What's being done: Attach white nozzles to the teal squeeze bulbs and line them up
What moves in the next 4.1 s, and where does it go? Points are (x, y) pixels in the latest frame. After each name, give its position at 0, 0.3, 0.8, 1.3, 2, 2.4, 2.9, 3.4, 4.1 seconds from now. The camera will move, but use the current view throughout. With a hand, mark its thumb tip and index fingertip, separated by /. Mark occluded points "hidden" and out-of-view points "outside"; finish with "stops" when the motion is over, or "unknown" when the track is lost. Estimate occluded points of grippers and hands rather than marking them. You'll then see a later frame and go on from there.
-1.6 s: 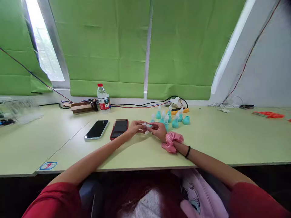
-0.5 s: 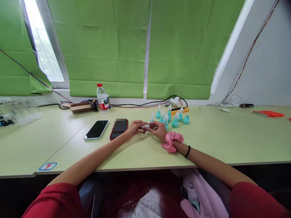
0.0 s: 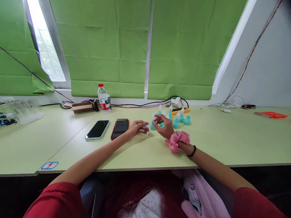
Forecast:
teal squeeze bulb: (187, 121) (187, 121) (186, 122) (186, 122) (171, 104) (146, 134) (148, 135) (148, 133) (144, 128)
white nozzle: (147, 126) (145, 125) (147, 128) (145, 130) (141, 125) (143, 124) (148, 127) stops
left hand: (147, 124)/(149, 125) (145, 122)/(147, 123) (146, 125)/(148, 126) (147, 132)/(149, 132) (143, 124)/(145, 124) (144, 121)/(143, 120) (150, 129)/(149, 125) (151, 134)/(148, 124) (148, 130)/(148, 130)
right hand: (154, 123)/(154, 117) (187, 104)/(189, 100) (185, 115)/(188, 113) (184, 110)/(186, 116) (172, 109)/(174, 108) (146, 132)/(145, 125) (149, 131)/(146, 123) (150, 126)/(148, 123) (151, 124)/(150, 127)

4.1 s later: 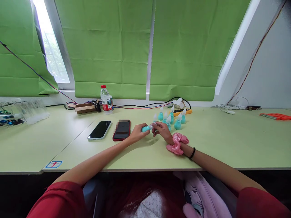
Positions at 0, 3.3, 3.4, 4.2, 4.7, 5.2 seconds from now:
teal squeeze bulb: (145, 129) (142, 125) (140, 125) (143, 129) (142, 126) (141, 124)
white nozzle: (151, 127) (147, 124) (144, 124) (147, 129) (144, 121) (147, 123)
left hand: (149, 131)/(149, 131) (144, 126)/(144, 126) (141, 127)/(141, 126) (143, 131)/(143, 129) (150, 128)/(147, 128) (149, 124)/(148, 122)
right hand: (152, 124)/(152, 128) (151, 129)/(151, 127) (149, 133)/(147, 128) (150, 134)/(150, 136) (149, 131)/(147, 130) (154, 124)/(154, 124)

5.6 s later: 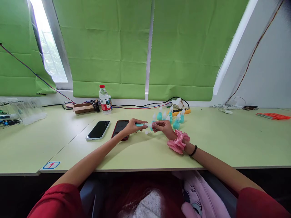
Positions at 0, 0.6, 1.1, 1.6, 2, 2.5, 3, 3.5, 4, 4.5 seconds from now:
teal squeeze bulb: (139, 125) (141, 128) (142, 130) (143, 129) (143, 130) (142, 125) (141, 126) (141, 125) (140, 125) (139, 123)
white nozzle: (147, 125) (149, 127) (149, 127) (151, 126) (150, 127) (149, 122) (141, 119) (139, 117) stops
left hand: (147, 127)/(147, 123) (148, 129)/(148, 125) (149, 131)/(149, 124) (149, 129)/(148, 126) (150, 130)/(147, 131) (148, 125)/(147, 122) (142, 122)/(141, 122) (141, 120)/(140, 121) (140, 121)/(140, 120) (136, 129)/(132, 128)
right hand: (153, 125)/(152, 125) (152, 128)/(150, 127) (153, 127)/(154, 129) (154, 123)/(155, 126) (153, 123)/(156, 127) (152, 122)/(152, 124) (149, 135)/(147, 132) (146, 136)/(143, 131) (145, 138)/(142, 131) (144, 138)/(142, 131)

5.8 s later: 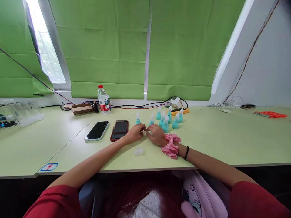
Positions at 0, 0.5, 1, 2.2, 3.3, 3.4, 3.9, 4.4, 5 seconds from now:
left hand: (140, 132)/(145, 131) (139, 131)/(144, 131) (141, 133)/(145, 133) (145, 135)/(146, 135) (147, 134)/(148, 134) (147, 134)/(148, 133) (147, 134)/(149, 134) (147, 134)/(150, 134) (149, 135)/(151, 134)
right hand: (146, 132)/(145, 133) (133, 162)/(126, 161) (149, 136)/(149, 133) (151, 139)/(147, 134) (152, 136)/(148, 134) (152, 136)/(149, 134) (154, 135)/(151, 135) (150, 138)/(150, 137) (151, 137)/(152, 138)

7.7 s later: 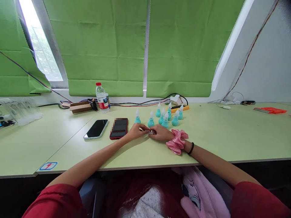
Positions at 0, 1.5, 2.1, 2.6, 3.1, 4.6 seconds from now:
left hand: (149, 131)/(150, 132) (147, 134)/(149, 135) (149, 129)/(146, 134) (150, 129)/(144, 137) (149, 127)/(145, 136) (150, 129)/(146, 136)
right hand: (151, 134)/(152, 136) (150, 135)/(151, 135) (149, 134)/(149, 133) stops

